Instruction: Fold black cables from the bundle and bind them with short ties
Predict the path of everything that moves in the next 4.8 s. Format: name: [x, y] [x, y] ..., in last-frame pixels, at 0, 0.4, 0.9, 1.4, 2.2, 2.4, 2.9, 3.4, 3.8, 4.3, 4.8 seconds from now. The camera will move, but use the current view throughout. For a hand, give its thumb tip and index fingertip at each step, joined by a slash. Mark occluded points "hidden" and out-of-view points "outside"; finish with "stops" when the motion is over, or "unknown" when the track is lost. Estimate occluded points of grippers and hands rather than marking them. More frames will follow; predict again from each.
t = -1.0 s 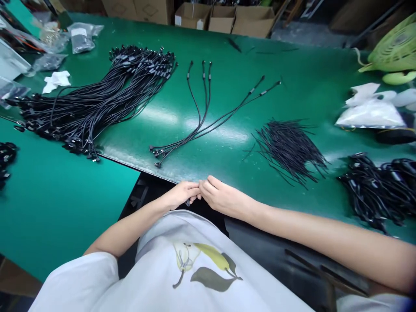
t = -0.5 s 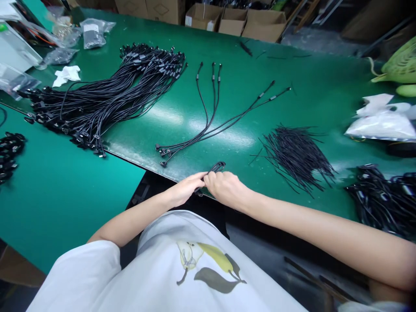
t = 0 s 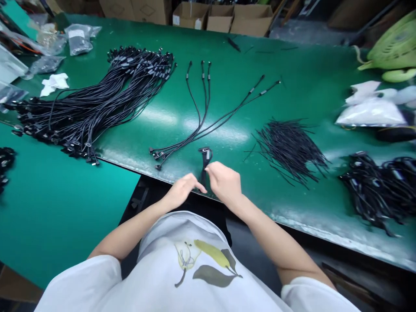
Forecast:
black cable: [205, 169] [200, 179] [208, 176] [238, 184] [243, 179] [246, 183] [261, 187] hidden hidden hidden hidden
black cable: [199, 120] [199, 120] [199, 120] [199, 120] [199, 120] [199, 120] [199, 120] [199, 120] [199, 120] [199, 120] [183, 110]
left hand: [195, 175]/[204, 192] [196, 178]/[204, 192] [209, 175]/[211, 171] [237, 185]/[231, 195] [236, 187]/[238, 183] [233, 189]/[234, 180] [238, 200]/[253, 185] [177, 159]/[177, 145] [169, 146]/[168, 144] [172, 150]/[173, 144] [163, 133]/[166, 135]
right hand: [207, 170]/[207, 177] [205, 179]/[204, 186] [213, 179]/[214, 195] [255, 171]/[233, 168] [243, 167]/[248, 162] [250, 171]/[239, 176] [270, 173]/[257, 182] outside [354, 145]/[338, 138] [194, 132]/[192, 134] [202, 91]/[198, 95]

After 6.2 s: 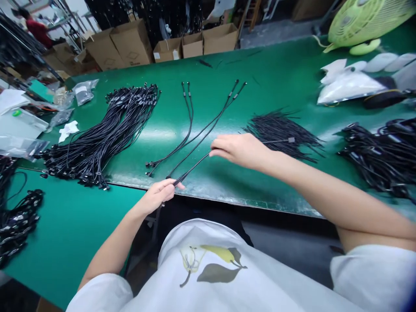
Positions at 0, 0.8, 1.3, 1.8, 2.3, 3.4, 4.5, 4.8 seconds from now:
black cable: [207, 156] [195, 130] [215, 206] [193, 195] [191, 180] [197, 184] [210, 214] [212, 201]
left hand: [174, 185]/[184, 188] [147, 162]/[153, 165] [178, 190]/[190, 192] [180, 175]/[187, 176] [180, 171]/[188, 186] [195, 187]/[199, 193] [210, 213]/[205, 217] [214, 200]/[209, 207]
right hand: [209, 155]/[213, 154] [242, 160]/[250, 165] [214, 158]/[217, 157] [208, 202]/[216, 205] [196, 167]/[197, 177] [204, 163]/[194, 172] [214, 220]/[219, 215] [217, 202]/[219, 198]

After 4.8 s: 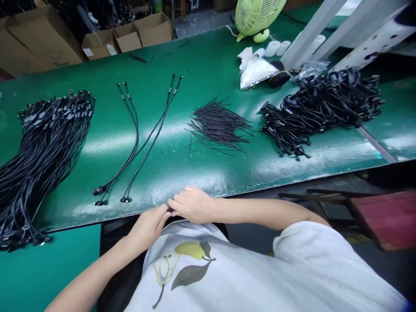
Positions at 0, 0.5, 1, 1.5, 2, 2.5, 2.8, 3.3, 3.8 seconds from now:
black cable: [170, 210] [179, 205] [156, 186] [159, 182] [151, 225] [145, 188] [139, 200] [145, 204] [154, 187]
left hand: [168, 212]/[167, 219] [176, 203]/[175, 215] [157, 189]/[160, 196] [157, 188]/[164, 189] [159, 212]/[158, 216] [144, 195]/[151, 191] [125, 197]/[142, 196] [133, 201]/[146, 214] [154, 197]/[159, 184]
right hand: [171, 214]/[174, 206] [181, 201]/[182, 195] [210, 110]/[209, 110] [165, 194]/[165, 194] [160, 213]/[167, 212] [149, 192]/[153, 194] [142, 189]/[149, 195] [150, 196]/[156, 199] [151, 190]/[163, 198]

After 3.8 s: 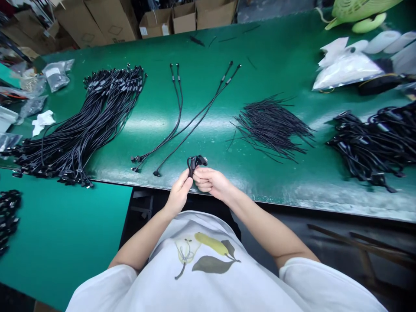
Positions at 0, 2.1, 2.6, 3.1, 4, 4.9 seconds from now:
black cable: [193, 169] outside hidden hidden hidden hidden
black cable: [198, 123] hidden [187, 138] [177, 153] [174, 177] [182, 184]
right hand: [191, 171]/[198, 182] outside [201, 114]/[200, 109] [199, 163]/[205, 172] [180, 196]/[187, 197] [185, 167]/[187, 177]

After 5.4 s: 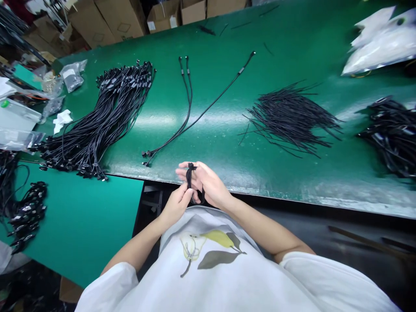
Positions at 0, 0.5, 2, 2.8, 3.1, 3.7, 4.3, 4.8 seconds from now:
black cable: [194, 183] [203, 195] [190, 164] [217, 174] [220, 174] [231, 173] [223, 169] [233, 165]
left hand: [194, 189]/[198, 195] [204, 205]/[210, 205] [191, 158]/[195, 164] [215, 175]/[221, 180] [219, 169]/[225, 180] [230, 169]/[235, 180] [225, 171]/[221, 180] [234, 165]/[238, 163]
right hand: [195, 167]/[188, 170] [192, 163]/[190, 171] [198, 175]/[195, 174] [219, 147]/[213, 171] [223, 147]/[220, 169] [228, 152]/[228, 164] [339, 121]/[328, 122] [239, 168]/[235, 171]

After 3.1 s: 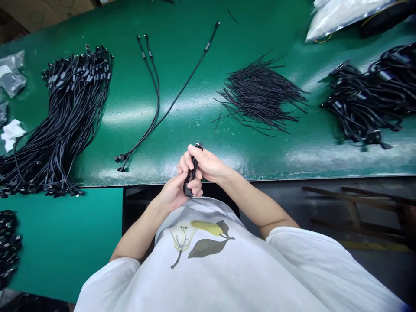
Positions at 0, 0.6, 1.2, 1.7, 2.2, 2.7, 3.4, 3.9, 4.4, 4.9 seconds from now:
black cable: [192, 172] [204, 168] [196, 165] [205, 159] [184, 185] [177, 184] [156, 170] [172, 158] [269, 115] outside
left hand: [191, 167]/[198, 177] [203, 164]/[209, 174] [198, 167]/[196, 176] [204, 161]/[210, 156] [189, 175]/[189, 182] [180, 175]/[178, 178] [137, 162]/[161, 171] [176, 166]/[179, 155] [177, 161]/[177, 149] unknown
right hand: [188, 145]/[191, 167] [197, 148]/[201, 159] [301, 94]/[292, 97] [211, 161]/[210, 163] [188, 179]/[190, 178] [178, 172]/[184, 175] [163, 173]/[169, 176] [179, 162]/[183, 169] [274, 115]/[265, 124] outside

